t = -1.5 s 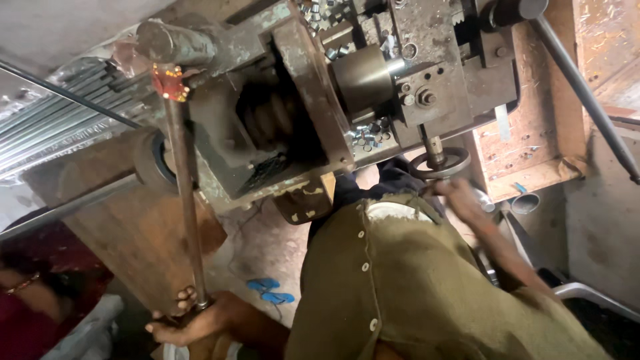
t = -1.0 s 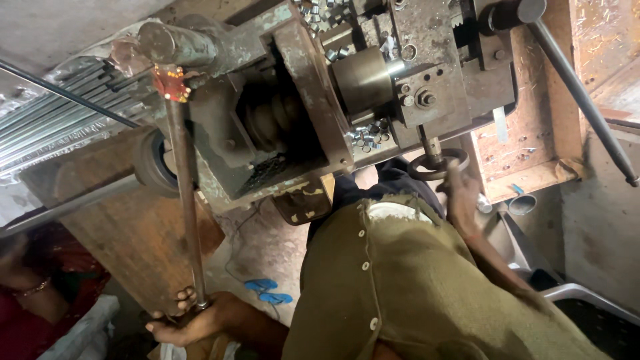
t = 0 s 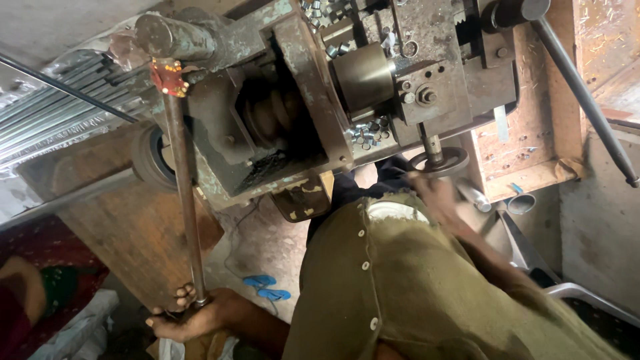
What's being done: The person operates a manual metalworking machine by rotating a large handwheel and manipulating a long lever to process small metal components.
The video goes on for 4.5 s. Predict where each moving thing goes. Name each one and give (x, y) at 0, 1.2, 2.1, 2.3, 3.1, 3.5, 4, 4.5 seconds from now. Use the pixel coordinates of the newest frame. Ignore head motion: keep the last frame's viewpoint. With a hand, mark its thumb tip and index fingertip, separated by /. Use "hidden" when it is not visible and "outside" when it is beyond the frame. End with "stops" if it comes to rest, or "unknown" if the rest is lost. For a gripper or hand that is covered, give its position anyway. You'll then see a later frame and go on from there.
left hand: (174, 303)/(147, 321) (171, 292)/(146, 320) (169, 296)/(145, 321) (171, 299)/(144, 324) (186, 289)/(157, 325) (172, 298)/(146, 316) stops
right hand: (417, 173)/(421, 176) (432, 167)/(428, 162) (481, 153)/(454, 178) (455, 165)/(439, 183) (427, 170)/(424, 164) (445, 171)/(443, 163) (469, 162)/(444, 169) (483, 155)/(455, 182)

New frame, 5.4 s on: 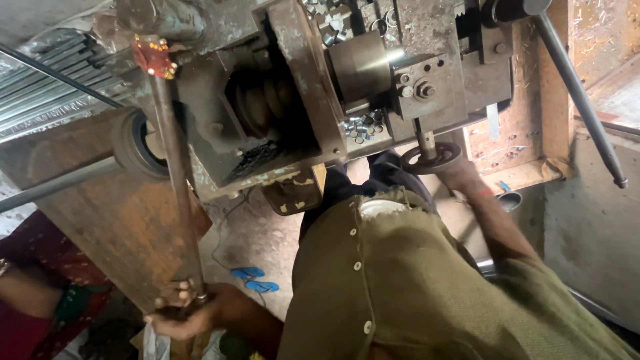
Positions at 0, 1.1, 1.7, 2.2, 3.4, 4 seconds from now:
left hand: (178, 282)/(148, 318) (170, 281)/(133, 315) (166, 282)/(134, 311) (172, 283)/(135, 314) (159, 298)/(134, 318) (162, 290)/(132, 317)
right hand: (415, 166)/(421, 157) (471, 152)/(446, 174) (418, 169)/(418, 173) (413, 176)/(415, 174) (463, 151)/(442, 165) (469, 150)/(446, 175)

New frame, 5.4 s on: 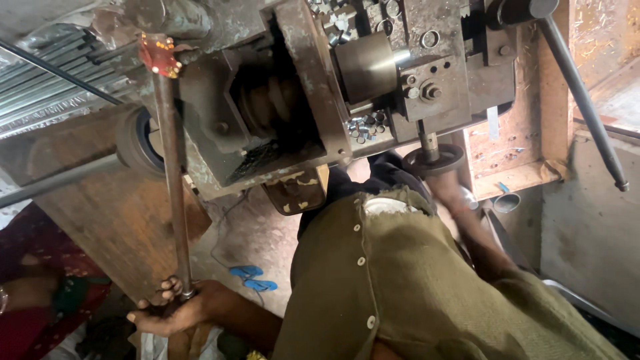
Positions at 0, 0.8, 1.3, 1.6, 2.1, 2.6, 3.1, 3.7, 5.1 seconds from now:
left hand: (153, 311)/(128, 311) (165, 286)/(134, 310) (159, 288)/(130, 309) (165, 284)/(131, 314) (161, 298)/(131, 312) (162, 289)/(133, 310) (164, 297)/(136, 308) (163, 282)/(132, 311) (162, 284)/(131, 310)
right hand: (423, 166)/(422, 159) (478, 147)/(453, 172) (403, 167)/(408, 160) (429, 181)/(426, 180) (414, 177)/(415, 178) (435, 169)/(429, 174) (479, 148)/(452, 174) (422, 158)/(421, 160) (464, 154)/(440, 166)

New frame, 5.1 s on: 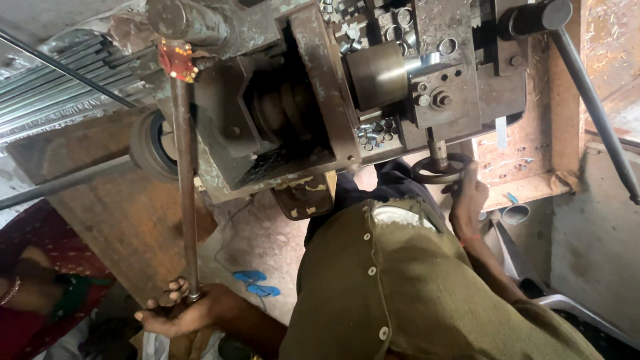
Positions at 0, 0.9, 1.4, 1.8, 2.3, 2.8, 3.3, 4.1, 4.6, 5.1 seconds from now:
left hand: (171, 287)/(141, 312) (173, 289)/(142, 315) (171, 305)/(152, 311) (153, 308)/(145, 312) (162, 314)/(142, 318) (172, 297)/(146, 317) (176, 291)/(146, 315) (168, 296)/(140, 314) (174, 293)/(143, 314) (170, 304)/(145, 311)
right hand: (472, 165)/(449, 176) (414, 174)/(416, 171) (429, 173)/(427, 162) (438, 185)/(435, 186) (457, 176)/(445, 190) (493, 162)/(462, 181) (406, 182)/(411, 173) (408, 184)/(414, 175) (431, 182)/(428, 189) (486, 160)/(458, 184)

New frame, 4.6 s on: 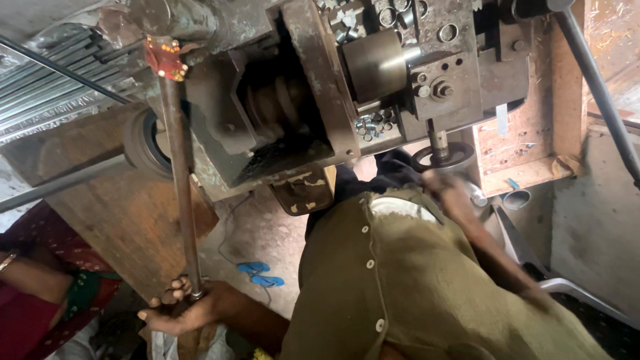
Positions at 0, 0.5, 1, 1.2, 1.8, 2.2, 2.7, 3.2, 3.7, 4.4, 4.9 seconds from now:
left hand: (176, 288)/(146, 310) (173, 299)/(149, 307) (174, 289)/(146, 305) (173, 283)/(145, 307) (145, 318)/(161, 299) (170, 294)/(144, 310) (168, 301)/(145, 306) (170, 299)/(147, 305) (173, 294)/(144, 310) (173, 294)/(144, 312) (176, 284)/(148, 308)
right hand: (434, 172)/(431, 179) (490, 149)/(461, 174) (446, 164)/(436, 176) (429, 164)/(429, 164) (425, 165)/(430, 160) (441, 160)/(437, 151) (485, 152)/(453, 158) (493, 148)/(467, 176) (445, 165)/(445, 168) (430, 177)/(427, 177) (459, 159)/(446, 170)

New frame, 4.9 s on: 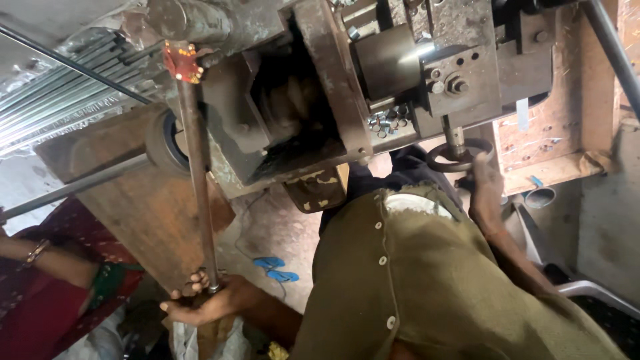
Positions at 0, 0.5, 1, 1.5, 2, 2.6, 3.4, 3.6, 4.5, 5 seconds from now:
left hand: (193, 280)/(166, 302) (192, 285)/(166, 305) (191, 297)/(169, 305) (200, 291)/(172, 313) (194, 281)/(168, 307) (193, 286)/(168, 305) (195, 284)/(170, 301) (180, 302)/(157, 306) (192, 277)/(164, 302) (186, 291)/(165, 300)
right hand: (477, 160)/(462, 171) (508, 151)/(475, 164) (430, 171)/(432, 167) (439, 194)/(434, 170) (472, 174)/(466, 166) (505, 156)/(474, 170) (484, 160)/(465, 173) (437, 165)/(440, 160) (459, 173)/(453, 171) (489, 153)/(465, 159)

